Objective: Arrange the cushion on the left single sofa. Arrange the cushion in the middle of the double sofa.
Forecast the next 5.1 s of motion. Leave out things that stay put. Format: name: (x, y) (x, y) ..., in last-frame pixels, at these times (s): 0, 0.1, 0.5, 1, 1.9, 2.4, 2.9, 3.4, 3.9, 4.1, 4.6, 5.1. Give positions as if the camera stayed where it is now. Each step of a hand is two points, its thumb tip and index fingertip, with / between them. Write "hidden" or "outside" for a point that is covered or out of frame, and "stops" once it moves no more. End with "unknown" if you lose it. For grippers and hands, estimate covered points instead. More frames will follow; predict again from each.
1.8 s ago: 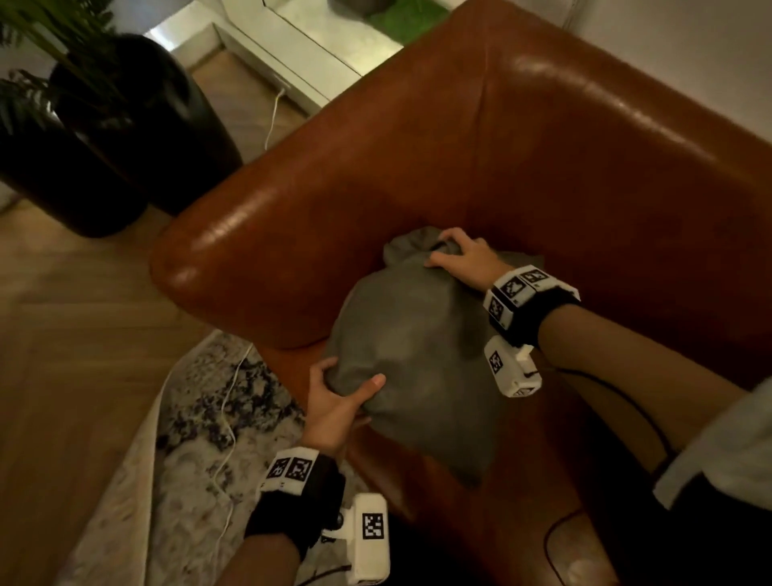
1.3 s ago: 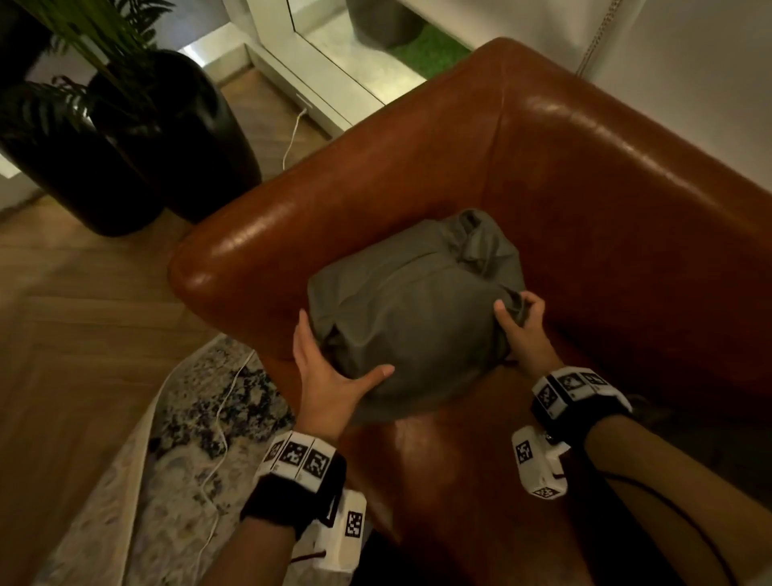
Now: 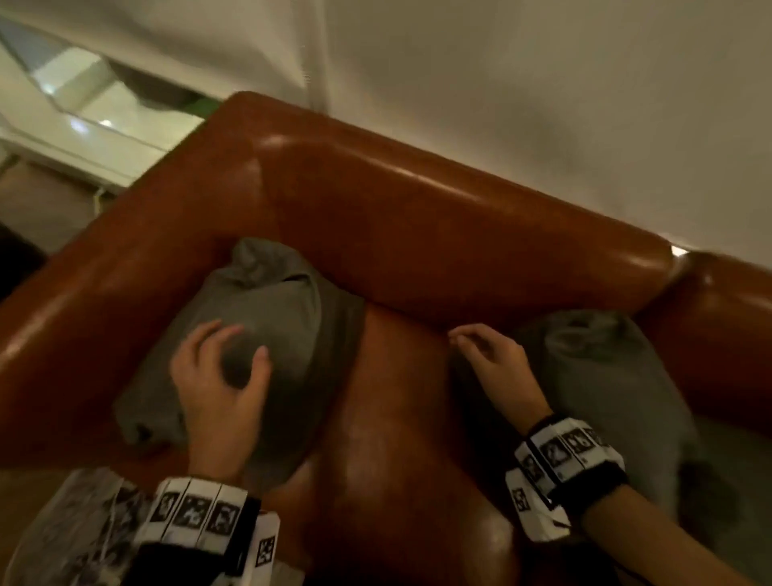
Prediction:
grey cushion: (603, 405) (603, 405) (642, 434) (626, 397) (483, 341) (481, 341) (472, 340) stops
grey cushion: (742, 495) (742, 495) (742, 495) (742, 495) (742, 495) (742, 495) (742, 495) (760, 539) (696, 452) (689, 450) (674, 441) (639, 434)
left hand: (265, 351)/(243, 329) (359, 336)/(361, 324) (587, 365)/(562, 322) (534, 339)/(519, 342) (442, 299)/(409, 295) (463, 286)/(446, 255) (726, 534)/(724, 512) outside/(665, 485) (755, 531)/(655, 493) (705, 499)/(642, 424) outside/(709, 428) (767, 480)/(688, 445)
right hand: (457, 335)/(447, 335) (555, 366)/(546, 361) (703, 508)/(758, 529) (745, 464)/(736, 465) (579, 347)/(575, 365) (639, 369)/(636, 373) outside outside outside outside outside outside

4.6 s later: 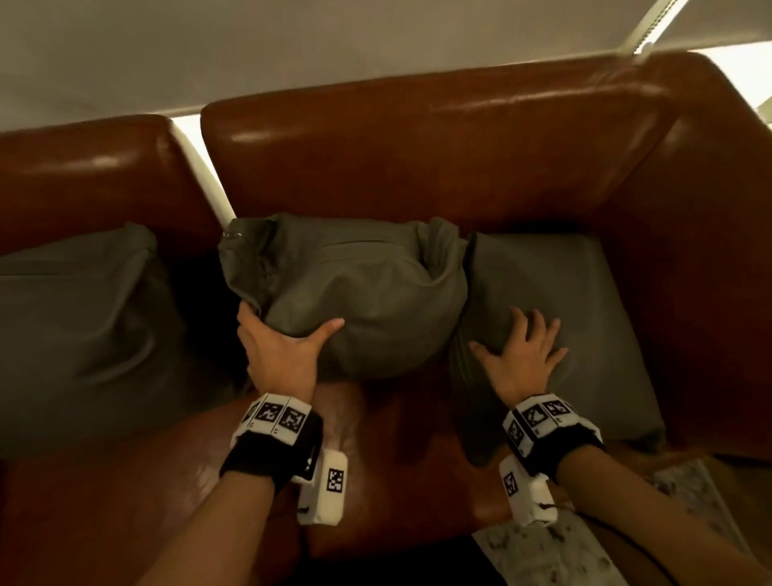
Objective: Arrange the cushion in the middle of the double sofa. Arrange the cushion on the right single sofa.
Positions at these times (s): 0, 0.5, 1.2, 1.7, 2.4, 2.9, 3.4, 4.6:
grey cushion: (350, 296) (340, 303) (303, 300) (303, 300) (303, 300) (303, 300) (303, 300) (361, 271)
grey cushion: (557, 338) (557, 338) (537, 334) (624, 325) (629, 328) (654, 328) (642, 329) (645, 316)
left hand: (341, 316)/(248, 297) (319, 311)/(276, 316) (474, 377)/(449, 368) (665, 379)/(675, 353) (667, 368)/(618, 286) (686, 377)/(600, 322) (688, 390)/(636, 324) (325, 285)/(299, 285)
right hand: (470, 341)/(510, 308) (410, 276)/(427, 264) (581, 381)/(602, 358) (757, 383)/(716, 367) (737, 408)/(749, 392) outside (751, 412)/(724, 409) (455, 221)/(473, 221)

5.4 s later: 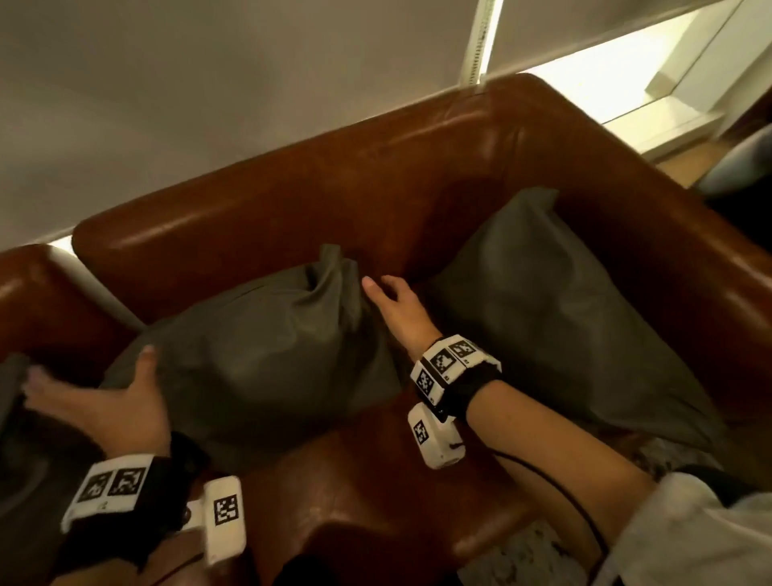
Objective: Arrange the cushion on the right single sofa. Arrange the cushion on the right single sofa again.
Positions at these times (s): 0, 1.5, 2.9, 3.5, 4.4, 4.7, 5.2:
grey cushion: (567, 320) (535, 349) (533, 326) (526, 326) (531, 332) stops
left hand: (146, 344)/(69, 369) (567, 182)/(525, 195) (520, 174)/(500, 193) (500, 182)/(498, 206) (508, 204)/(499, 217) (557, 234)/(569, 219) (500, 236)/(483, 248)
right hand: (361, 276)/(378, 273) (755, 383)/(723, 419) (712, 397)/(755, 429) (663, 384)/(701, 390) (682, 403)/(668, 400) (644, 338)/(682, 337) (661, 392)/(635, 399)

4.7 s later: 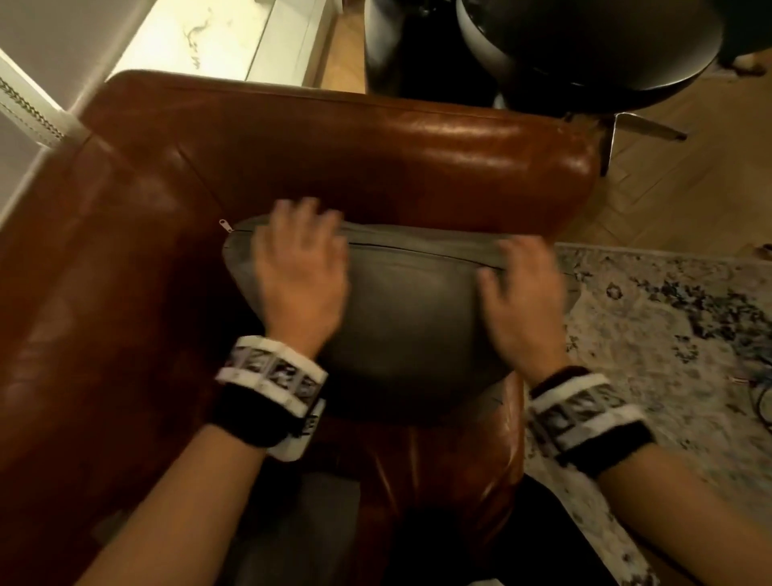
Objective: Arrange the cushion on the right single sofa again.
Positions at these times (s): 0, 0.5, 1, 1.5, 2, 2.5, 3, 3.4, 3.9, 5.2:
grey cushion: (404, 317) (399, 314) (402, 356) (407, 350) (408, 350) (401, 318) (415, 320) (402, 312) (414, 306) (416, 316)
left hand: (336, 242)/(330, 213) (288, 295)/(283, 299) (339, 278)/(313, 244) (354, 298)/(335, 263) (336, 283)/(284, 257) (226, 223)/(252, 250) (239, 230)/(252, 262) (239, 241)/(233, 239) (253, 234)/(254, 243) (417, 290)/(415, 248)
right hand: (487, 267)/(506, 238) (542, 307)/(517, 308) (519, 294)/(553, 267) (488, 316)/(505, 287) (507, 293)/(540, 299) (571, 298)/(556, 288) (610, 274)/(602, 284) (617, 251)/(609, 277) (613, 253)/(594, 281) (439, 290)/(435, 255)

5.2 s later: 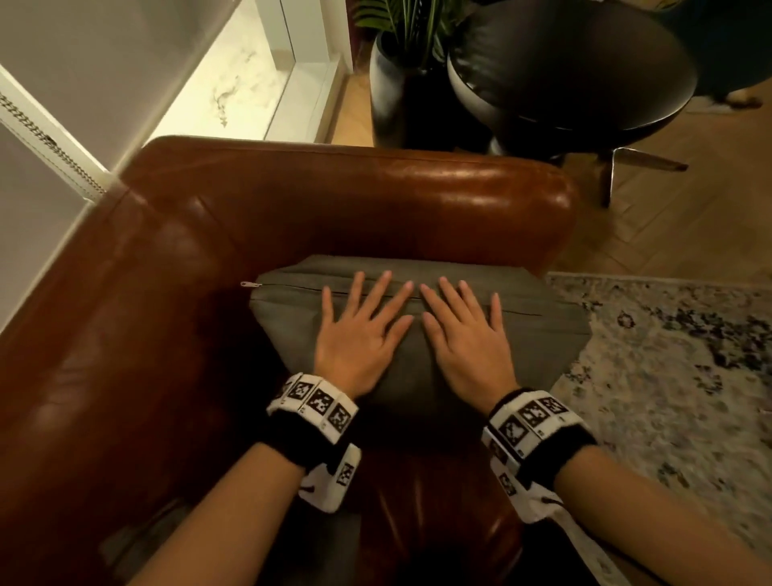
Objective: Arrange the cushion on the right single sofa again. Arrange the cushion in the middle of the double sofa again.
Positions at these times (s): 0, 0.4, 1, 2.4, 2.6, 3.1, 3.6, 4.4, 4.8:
grey cushion: (302, 550) (302, 550) (302, 550) outside outside outside outside outside outside
grey cushion: (416, 344) (413, 340) (379, 307) stops
left hand: (406, 317)/(405, 279) (250, 283)/(232, 268) outside outside outside outside outside outside outside
right hand: (427, 316)/(424, 285) (574, 296)/(577, 273) outside outside/(212, 516) outside (202, 558)/(184, 519) outside/(187, 539) outside (165, 568)/(145, 512)

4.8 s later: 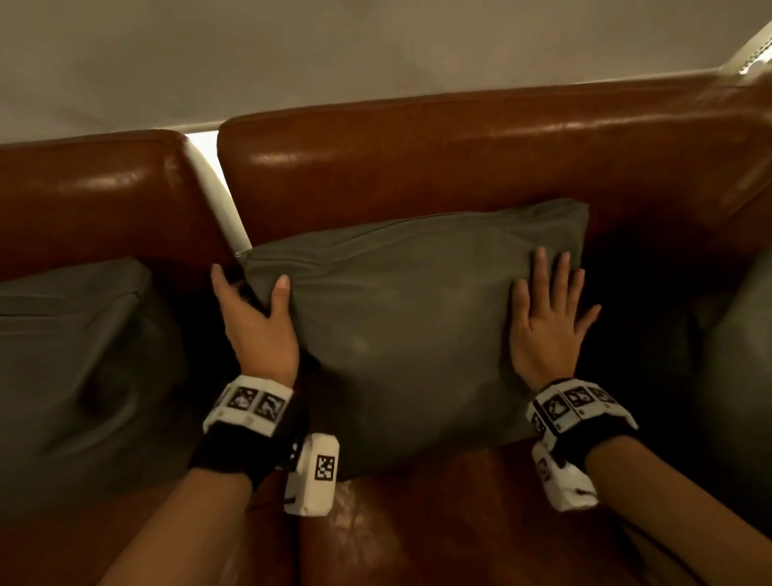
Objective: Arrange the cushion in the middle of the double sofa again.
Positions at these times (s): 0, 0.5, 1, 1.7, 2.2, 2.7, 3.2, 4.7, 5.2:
grey cushion: (413, 338) (409, 320) (411, 338) (431, 381) (413, 376) (413, 371) (415, 350) (425, 329) (436, 340)
left hand: (276, 277)/(221, 264) (384, 316)/(362, 266) (261, 283)/(231, 286) (226, 316)/(248, 330) (208, 328)/(238, 337) (211, 310)/(234, 329) (234, 295)/(255, 297) (231, 291)/(252, 301) (241, 286)/(211, 269)
right hand: (518, 286)/(536, 251) (445, 305)/(449, 262) (570, 253)/(534, 269) (546, 262)/(577, 233) (532, 301)/(543, 264) (588, 286)/(570, 323) (594, 274)/(567, 279) (596, 252)/(573, 256) (620, 238)/(625, 239)

